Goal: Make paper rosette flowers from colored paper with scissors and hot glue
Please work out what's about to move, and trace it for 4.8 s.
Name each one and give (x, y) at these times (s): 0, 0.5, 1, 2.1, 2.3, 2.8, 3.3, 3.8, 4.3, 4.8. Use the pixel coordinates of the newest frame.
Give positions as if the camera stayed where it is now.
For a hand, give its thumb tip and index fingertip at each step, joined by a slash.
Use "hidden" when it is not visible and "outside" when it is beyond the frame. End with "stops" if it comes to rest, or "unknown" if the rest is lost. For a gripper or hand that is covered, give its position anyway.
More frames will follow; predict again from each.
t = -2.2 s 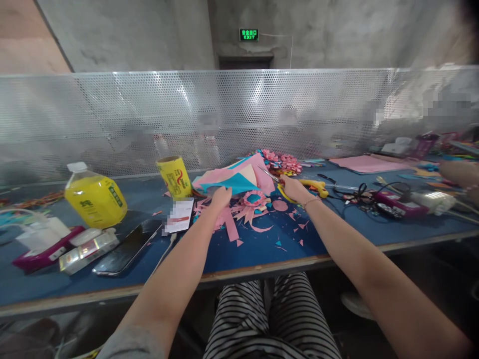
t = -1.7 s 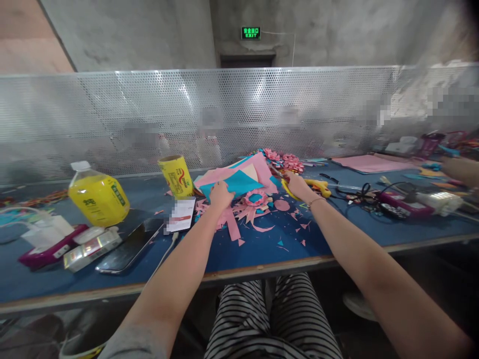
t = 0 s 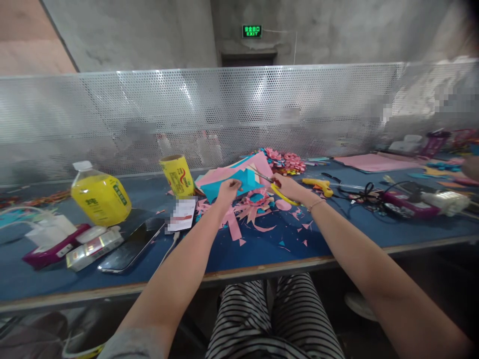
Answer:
yellow and red scissors: (275, 186) (274, 186) (276, 186) (278, 187) hidden (285, 187) (282, 188) (284, 187) (290, 199) (290, 199)
blue paper strip rosette piece: (247, 179) (247, 179) (246, 177) (247, 178) (247, 178) (248, 179) (249, 180) (248, 182) (249, 184) (251, 191)
left hand: (241, 183)/(241, 187) (243, 181)/(243, 185) (243, 180)/(244, 182) (243, 183)/(242, 184) (243, 183)/(242, 184) (244, 183)/(245, 185) (244, 185)/(245, 185) (239, 188)/(243, 183) (238, 191)/(242, 188) (240, 196)/(249, 193)
right hand: (268, 188)/(271, 185) (265, 189)/(270, 188) (264, 187)/(271, 189) (264, 181)/(276, 192) (266, 179)/(274, 193) (270, 179)/(276, 194) (266, 179)/(275, 193) (276, 184)/(282, 187) (272, 191)/(269, 186) (261, 203)/(257, 205)

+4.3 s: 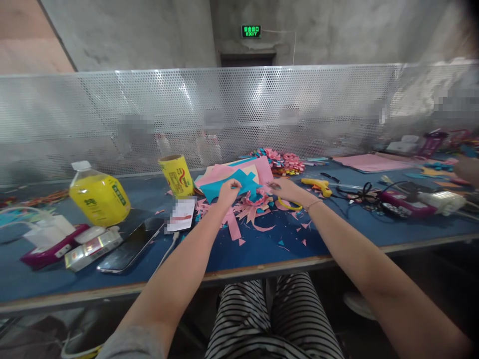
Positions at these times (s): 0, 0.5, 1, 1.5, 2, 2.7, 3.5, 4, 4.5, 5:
left hand: (237, 191)/(242, 188) (240, 195)/(248, 193) (243, 190)/(245, 192) (243, 193)/(247, 190) (243, 188)/(248, 189) (245, 194)/(250, 191) (249, 195)/(253, 182) (255, 189)/(250, 183) (256, 188)/(247, 192) (260, 192)/(251, 195)
right hand: (271, 191)/(269, 186) (261, 203)/(256, 205) (260, 203)/(256, 203) (263, 202)/(254, 203) (264, 196)/(253, 196) (260, 200)/(252, 197) (263, 185)/(259, 181) (261, 188)/(256, 186) (259, 190)/(257, 190) (257, 186)/(261, 188)

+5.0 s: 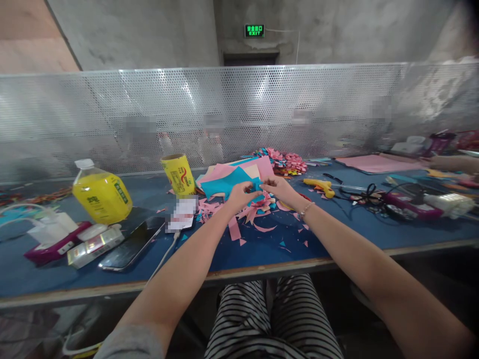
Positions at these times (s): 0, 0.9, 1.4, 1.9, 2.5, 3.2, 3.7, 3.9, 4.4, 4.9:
yellow hot glue gun: (321, 185) (321, 185) (321, 185) (307, 172) (294, 160) (285, 166) (284, 166) (285, 165) (285, 167) (304, 183)
left hand: (262, 192)/(252, 195) (255, 188)/(257, 178) (256, 187)/(255, 188) stops
right hand: (259, 186)/(262, 188) (260, 182)/(263, 185) (281, 178)/(281, 179) unknown

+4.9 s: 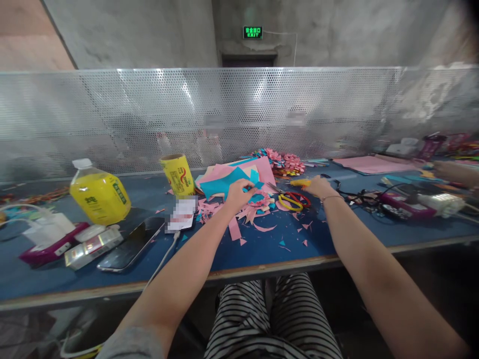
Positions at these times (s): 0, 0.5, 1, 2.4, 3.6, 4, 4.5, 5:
right hand: (297, 185)/(305, 179) (256, 192)/(258, 190) (258, 187)/(262, 188) (259, 184)/(260, 178) (263, 183)/(261, 183) stops

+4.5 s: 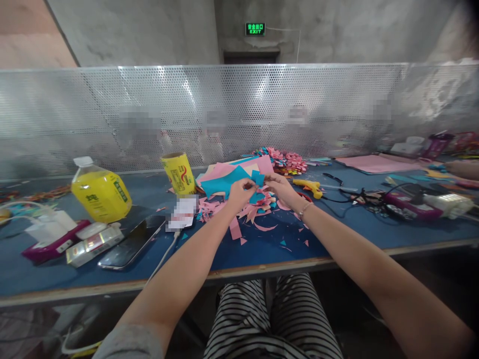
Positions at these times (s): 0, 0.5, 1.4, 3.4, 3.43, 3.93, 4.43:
yellow hot glue gun: (310, 185) (310, 185) (310, 185) (310, 185) (310, 185) (306, 185) (298, 180)
right hand: (263, 184)/(260, 183) (260, 182)/(262, 181) (261, 180)/(266, 181) (270, 176)/(274, 179) (275, 176)/(279, 178) (303, 188)/(309, 190) unknown

